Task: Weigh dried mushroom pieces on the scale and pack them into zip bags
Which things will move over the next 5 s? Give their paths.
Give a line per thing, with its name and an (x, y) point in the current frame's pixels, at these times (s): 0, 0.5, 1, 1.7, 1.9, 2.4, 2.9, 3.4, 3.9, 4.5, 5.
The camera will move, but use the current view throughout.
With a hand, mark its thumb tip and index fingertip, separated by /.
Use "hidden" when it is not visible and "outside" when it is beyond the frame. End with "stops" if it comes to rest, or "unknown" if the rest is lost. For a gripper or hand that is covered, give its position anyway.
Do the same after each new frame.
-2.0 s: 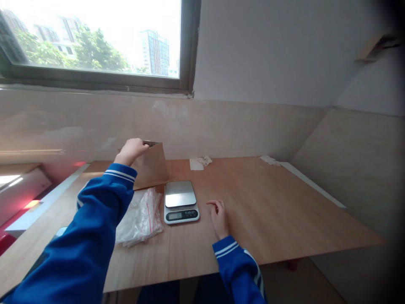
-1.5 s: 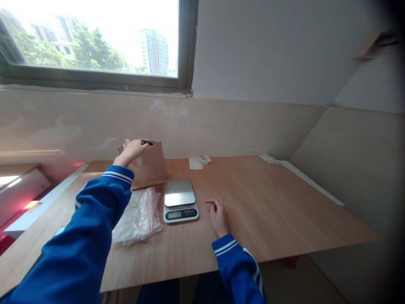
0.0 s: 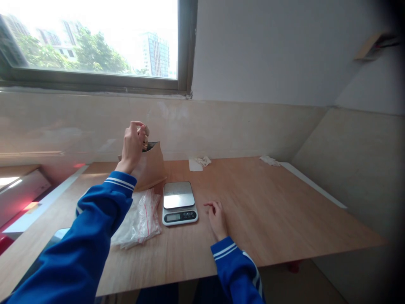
handful of tan dried mushroom pieces: (145, 138) (187, 203) (187, 191) (183, 193) stops
dark dried mushroom piece: hidden hidden hidden hidden hidden hidden hidden hidden hidden (154, 153) (167, 198)
left hand: (143, 126)/(144, 126) (179, 192)/(180, 193) (173, 184)/(171, 186) (175, 178)/(175, 179) (159, 154)/(163, 151) (152, 155)/(152, 158) unknown
right hand: (211, 206)/(205, 206) (196, 210)/(195, 198) (194, 196)/(199, 188) (194, 193)/(188, 189) (191, 196)/(187, 191) (206, 190)/(202, 188) (207, 192)/(206, 189) stops

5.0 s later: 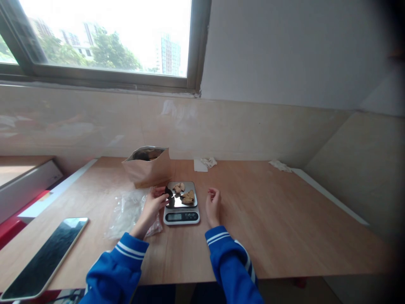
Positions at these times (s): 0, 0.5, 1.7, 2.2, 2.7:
clear zip bag with red seal: (133, 214) (133, 214) (139, 213) (139, 224) (146, 218)
left hand: (169, 195)/(165, 190) (170, 193)/(166, 190) (148, 216)/(146, 206) (151, 222)/(149, 209) (136, 202)/(137, 203)
right hand: (210, 194)/(210, 191) (210, 193)/(210, 191) (212, 195)/(212, 191) (178, 211)/(183, 198) (194, 200)/(191, 194)

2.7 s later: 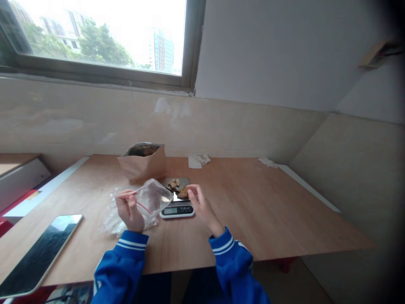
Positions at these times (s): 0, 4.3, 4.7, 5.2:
clear zip bag with red seal: (151, 199) (130, 205) (157, 218) (168, 225)
handful of tan dried mushroom pieces: (178, 188) hidden (176, 218) (177, 221)
left hand: (132, 197)/(134, 198) (137, 205)/(139, 200) (150, 204)/(154, 205) (156, 210)/(156, 210)
right hand: (189, 194)/(186, 189) (164, 208)/(159, 203) (192, 204)/(189, 202) (199, 205)/(194, 205)

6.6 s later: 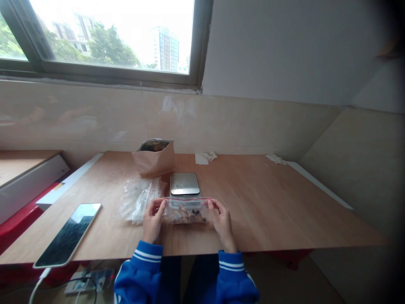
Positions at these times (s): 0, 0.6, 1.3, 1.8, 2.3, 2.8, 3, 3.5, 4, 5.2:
clear zip bag with red seal: (187, 211) (187, 211) (185, 212) (183, 213) (180, 212) (180, 213) (181, 215) (180, 218) stops
handful of tan dried mushroom pieces: (186, 215) (187, 215) (185, 216) (183, 216) (180, 216) (180, 217) (180, 220) stops
left hand: (166, 203)/(166, 203) (169, 205)/(168, 203) (172, 207)/(172, 207) (169, 206)/(169, 204) (171, 208)/(171, 205) (171, 209)/(170, 207) (172, 211)/(172, 209) (174, 212)/(175, 210) (177, 215)/(179, 213) (167, 206)/(172, 218)
right hand: (209, 202)/(204, 204) (205, 204)/(203, 203) (198, 205)/(197, 203) (196, 206)/(193, 204) (190, 207)/(189, 205) (191, 206)/(190, 207) (190, 209)/(187, 209) (187, 210)/(186, 210) (183, 213)/(181, 211) (197, 202)/(184, 212)

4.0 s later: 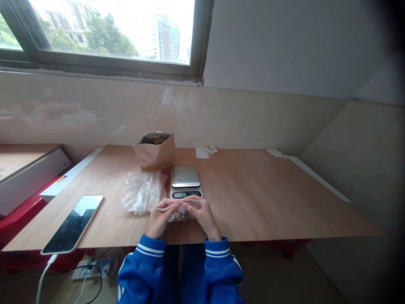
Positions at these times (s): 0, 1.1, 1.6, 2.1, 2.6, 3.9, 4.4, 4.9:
brown paper pouch: (155, 151) (155, 151) (155, 151) (155, 151) hidden (165, 170) (166, 171) (166, 173)
clear zip bag with red seal: (180, 209) (180, 209) (180, 209) (236, 197) (235, 194) (228, 178) stops
handful of tan dried mushroom pieces: (180, 215) (181, 212) (181, 214) (238, 203) (232, 197) (229, 180) stops
left hand: (178, 206)/(179, 204) (167, 197)/(172, 209) (154, 197)/(168, 203) (139, 193)/(157, 192) unknown
right hand: (184, 204)/(181, 202) (197, 193)/(184, 203) (203, 191)/(190, 204) (256, 178)/(251, 183) (223, 201)/(231, 193) (169, 184)/(157, 182) unknown

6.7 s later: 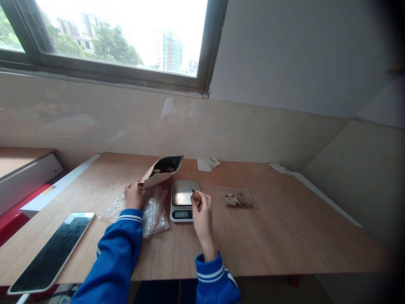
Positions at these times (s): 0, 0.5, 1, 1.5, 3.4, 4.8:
brown paper pouch: (162, 171) (159, 167) (159, 167) (160, 168) (167, 185) (158, 164)
handful of brown dried mushroom pieces: (197, 199) (186, 192) (184, 190) (186, 191) (192, 191) (192, 191)
right hand: (195, 199)/(194, 192) (190, 193)/(192, 185) (191, 191)/(189, 183) (189, 193)/(185, 185) (168, 198)/(169, 188) (203, 211)/(198, 205)

